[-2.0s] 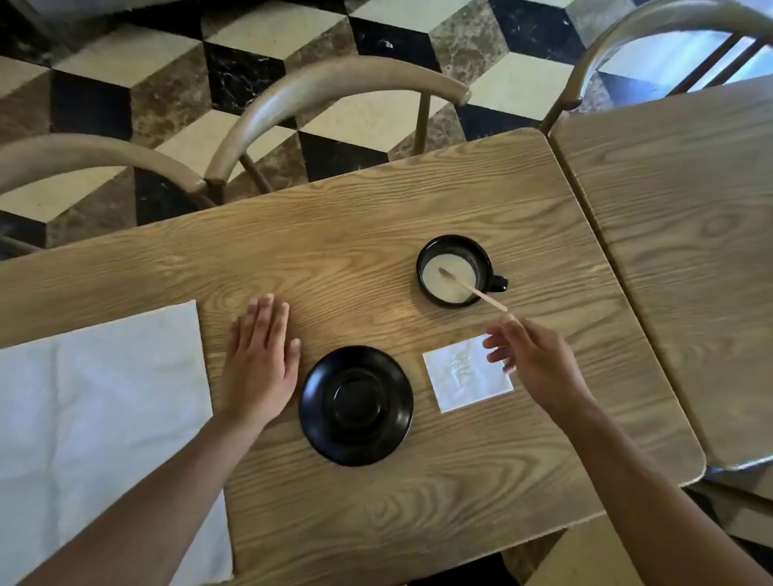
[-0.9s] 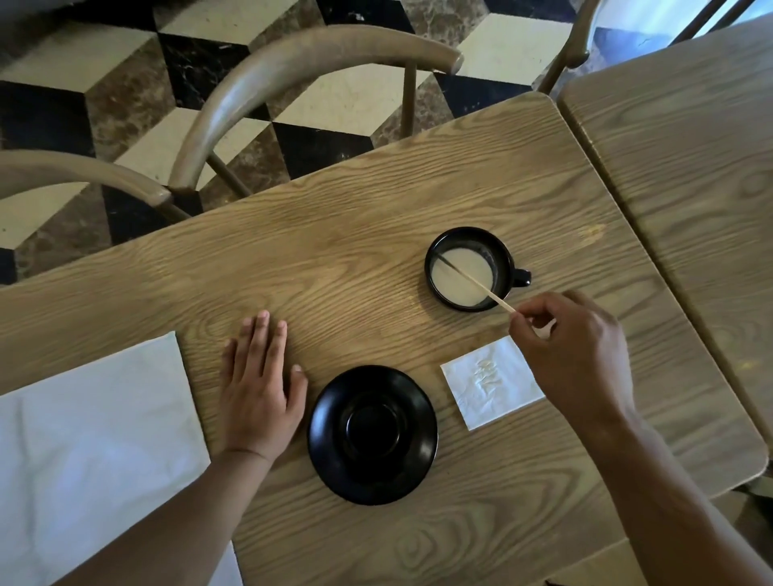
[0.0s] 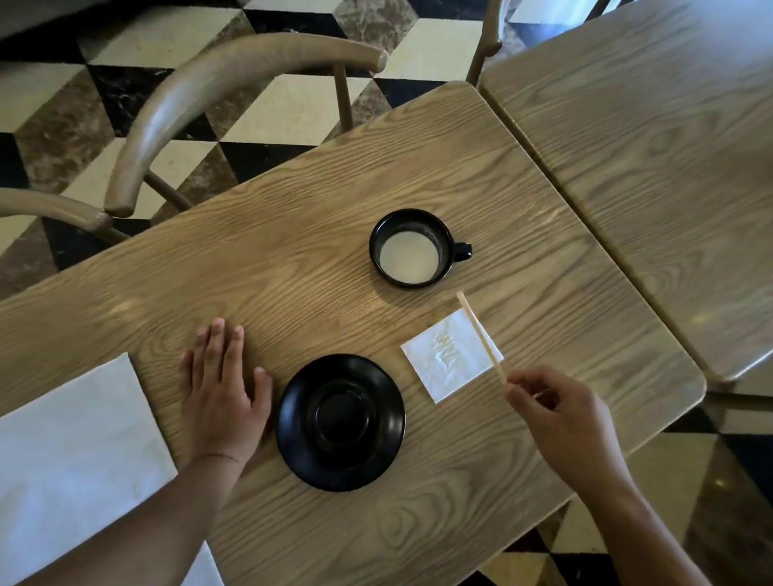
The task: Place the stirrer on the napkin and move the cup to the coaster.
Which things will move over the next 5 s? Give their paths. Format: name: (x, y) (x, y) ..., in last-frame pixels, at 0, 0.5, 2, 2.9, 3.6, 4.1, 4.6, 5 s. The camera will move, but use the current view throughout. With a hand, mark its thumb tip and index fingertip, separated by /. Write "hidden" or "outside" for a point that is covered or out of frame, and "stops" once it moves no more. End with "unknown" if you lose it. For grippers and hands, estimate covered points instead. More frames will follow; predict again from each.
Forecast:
wooden stirrer stick: (484, 341) (467, 391) (475, 384) stops
black cup with handle: (412, 248) (412, 248) (412, 248) (411, 248) (387, 273) (352, 358) (336, 415) (334, 420)
right hand: (506, 387)/(508, 388) (494, 429)/(494, 432) (507, 332)/(502, 347) (462, 242)/(453, 257) (430, 258)/(438, 285) (408, 336)/(412, 360) (389, 383)/(390, 408) (387, 391)/(386, 417)

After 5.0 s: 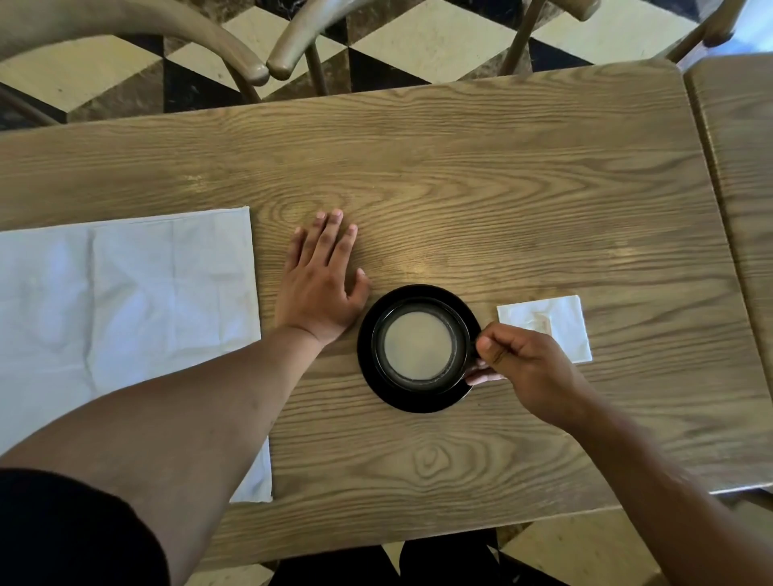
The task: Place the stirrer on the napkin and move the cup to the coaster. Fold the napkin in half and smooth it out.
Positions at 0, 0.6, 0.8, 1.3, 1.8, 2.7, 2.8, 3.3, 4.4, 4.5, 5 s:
left hand: (356, 267)/(344, 224) (356, 267)/(344, 225) (355, 268)/(344, 224) (355, 267)/(344, 224) (355, 267)/(344, 225) (357, 267)/(343, 220) (356, 270)/(341, 226) (339, 404)/(323, 348) outside outside (7, 554)/(27, 550)
right hand: (480, 340)/(473, 362) (481, 335)/(474, 354) (483, 338)/(476, 355) (484, 336)/(478, 354) (483, 338)/(474, 353) (496, 386)/(481, 364) (490, 403)/(473, 382) (452, 451)/(434, 434) (241, 584)/outside (226, 582)/(248, 585) (167, 494)/(185, 505)

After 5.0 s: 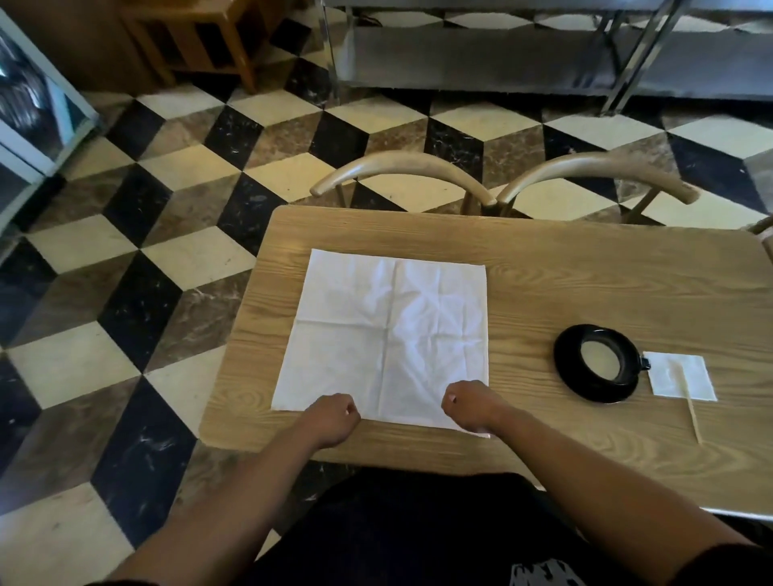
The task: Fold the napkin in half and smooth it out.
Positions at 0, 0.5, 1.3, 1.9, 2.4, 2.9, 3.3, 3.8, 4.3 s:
left hand: (355, 412)/(353, 419) (346, 329)/(347, 339) (334, 279)/(333, 259) stops
right hand: (451, 400)/(454, 412) (413, 330)/(416, 340) (344, 279)/(354, 266) (414, 291)/(433, 269) (412, 268)/(437, 254) (342, 276)/(357, 258) (443, 284)/(466, 265) (371, 264)/(391, 248) (418, 287)/(440, 267)

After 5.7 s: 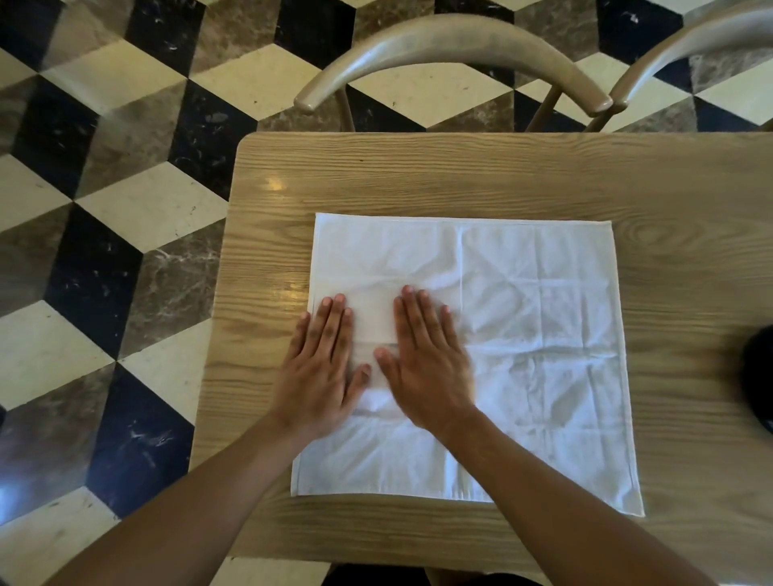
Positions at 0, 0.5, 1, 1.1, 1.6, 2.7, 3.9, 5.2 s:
left hand: (361, 362)/(343, 310) (360, 364)/(342, 309) (360, 367)/(345, 311) (361, 370)/(345, 312) (360, 364)/(341, 310) (362, 363)/(343, 310) (352, 440)/(334, 384) (352, 441)/(334, 383)
right hand: (391, 348)/(415, 301) (548, 349)/(588, 304) (347, 349)/(370, 300) (342, 355)/(364, 307) (514, 355)/(538, 311) (520, 364)/(550, 318) (438, 433)/(456, 380) (468, 441)/(478, 388)

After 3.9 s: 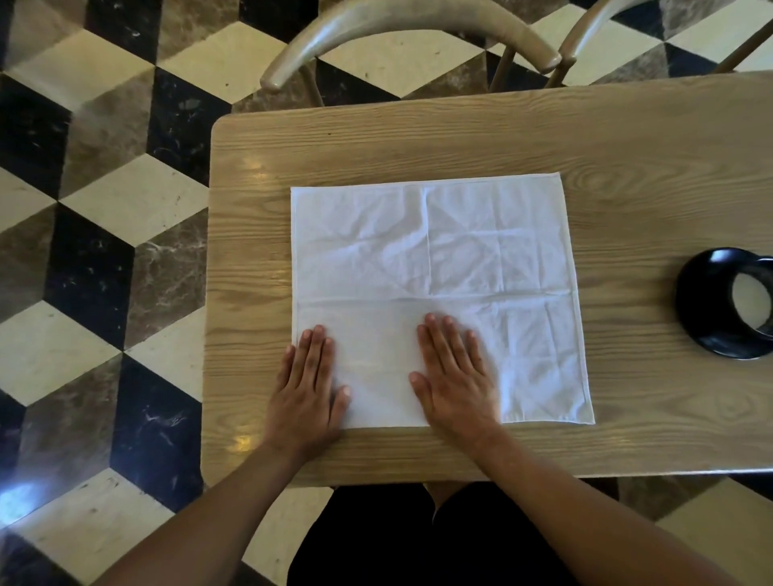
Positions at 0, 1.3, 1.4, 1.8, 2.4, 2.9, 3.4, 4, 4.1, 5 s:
large white cloth napkin: (432, 298) (432, 298) (432, 298) (432, 298) (432, 298) (431, 302) (433, 290) (423, 275) (422, 268) (425, 242)
left hand: (342, 385)/(323, 339) (342, 387)/(322, 339) (342, 387)/(322, 339) (344, 386)/(323, 339) (306, 440)/(312, 423) (311, 433)/(309, 436) (277, 354)/(280, 348) (271, 291)/(267, 309) (270, 282)/(269, 290) (283, 190)/(284, 195)
right hand: (417, 373)/(430, 326) (443, 377)/(450, 331) (480, 378)/(488, 332) (510, 378)/(523, 332) (574, 432)/(563, 407) (586, 422)/(584, 420) (628, 346)/(620, 336) (628, 270)/(616, 295) (623, 253)/(612, 276) (565, 172)/(563, 188)

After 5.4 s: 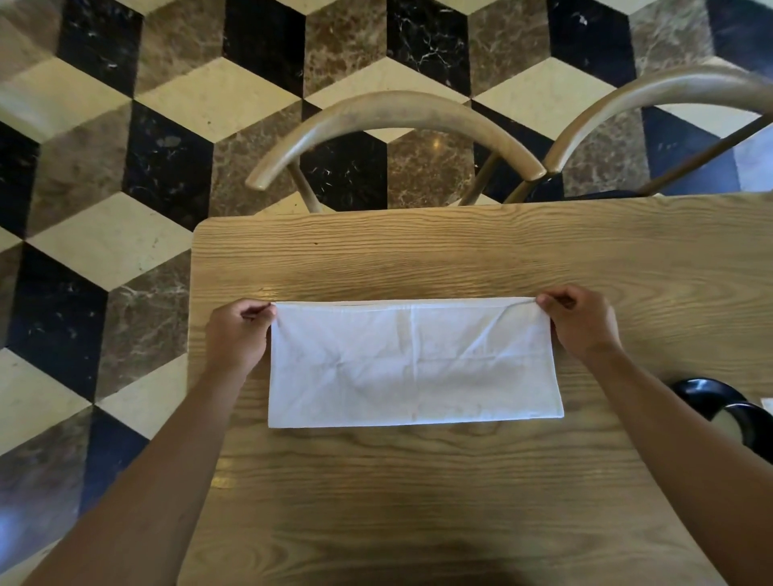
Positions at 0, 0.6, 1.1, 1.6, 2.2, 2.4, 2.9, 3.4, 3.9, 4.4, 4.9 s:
left hand: (273, 307)/(271, 307) (274, 302)/(272, 305) (299, 326)/(287, 302) (317, 352)/(309, 311) (327, 356)/(310, 310) (328, 356)/(311, 311) (316, 390)/(302, 346) (317, 392)/(300, 346) (318, 393)/(301, 346) (374, 363)/(363, 322) (340, 374)/(318, 328)
right hand: (542, 298)/(539, 299) (544, 299)/(538, 296) (477, 309)/(487, 291) (327, 355)/(337, 317) (493, 342)/(519, 301) (498, 340)/(524, 301) (316, 376)/(334, 335) (388, 383)/(400, 340) (494, 378)/(517, 335) (379, 350)/(387, 315) (491, 357)/(516, 315)

